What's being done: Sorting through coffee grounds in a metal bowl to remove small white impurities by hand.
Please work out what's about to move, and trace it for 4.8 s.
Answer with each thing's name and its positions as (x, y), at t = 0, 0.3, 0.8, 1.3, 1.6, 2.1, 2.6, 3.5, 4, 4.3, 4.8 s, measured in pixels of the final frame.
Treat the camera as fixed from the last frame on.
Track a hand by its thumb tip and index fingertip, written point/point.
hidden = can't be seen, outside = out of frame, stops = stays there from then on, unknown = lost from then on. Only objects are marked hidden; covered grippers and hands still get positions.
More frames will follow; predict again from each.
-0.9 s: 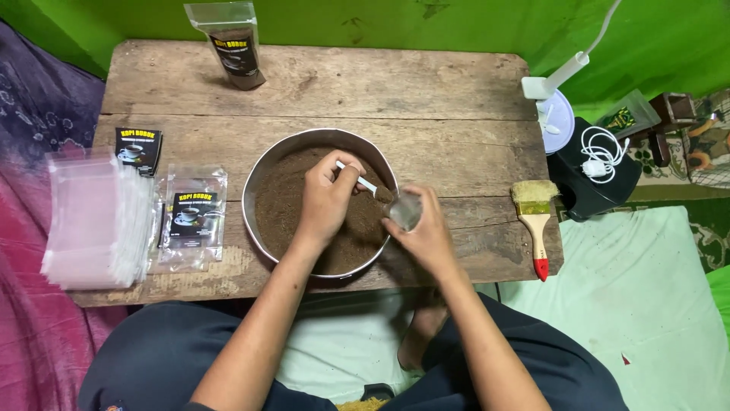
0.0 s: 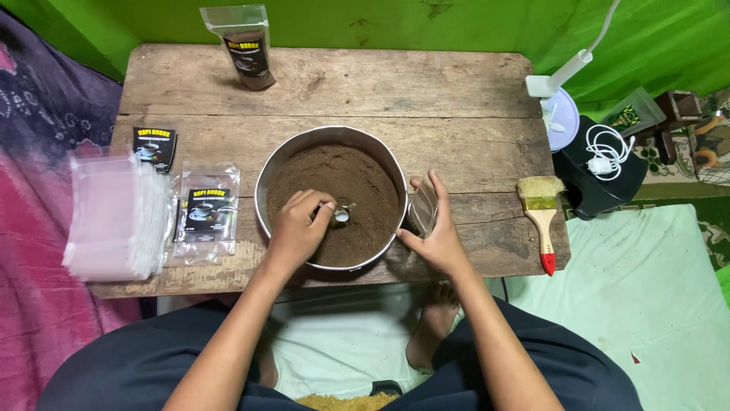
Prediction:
small metal spoon: (338, 215) hidden hidden hidden hidden hidden hidden hidden hidden hidden (321, 226)
left hand: (329, 206)/(334, 207) (317, 219)/(317, 218) (321, 227)/(317, 224) (296, 222)/(292, 224) (298, 204)/(299, 205) (306, 203)/(304, 204) (314, 177)/(314, 178) (314, 222)/(310, 230) (321, 219)/(316, 226) (334, 230)/(333, 237) (324, 211)/(324, 216)
right hand: (396, 234)/(433, 172) (403, 227)/(427, 175) (414, 214)/(444, 165) (342, 212)/(330, 191) (337, 197)/(323, 183) (355, 222)/(349, 190) (343, 179)/(336, 168) (375, 217)/(369, 210) (371, 223)/(368, 214) (362, 230)/(367, 221) (354, 212)/(363, 212)

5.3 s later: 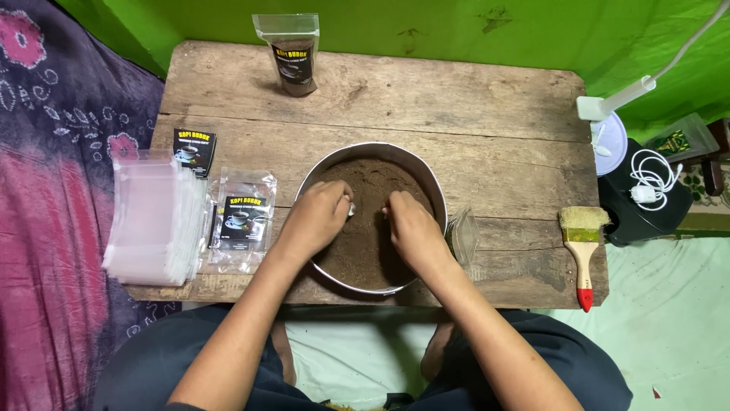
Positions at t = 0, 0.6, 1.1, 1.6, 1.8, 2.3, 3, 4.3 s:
small metal spoon: (350, 209) hidden hidden (361, 227) hidden hidden hidden (347, 218)
left hand: (343, 203)/(347, 203) (353, 219)/(360, 218) (352, 223)/(358, 224) (353, 227)/(360, 226) (359, 248)/(360, 247) (361, 212)/(364, 208) (346, 205)/(345, 211) (341, 207)/(347, 210)
right hand: (386, 211)/(394, 212) (382, 212)/(377, 198) (379, 221)/(377, 217) (396, 235)/(388, 231) (396, 238)/(387, 232) (391, 239)/(384, 224) (391, 221)/(388, 219) (377, 229)/(376, 220)

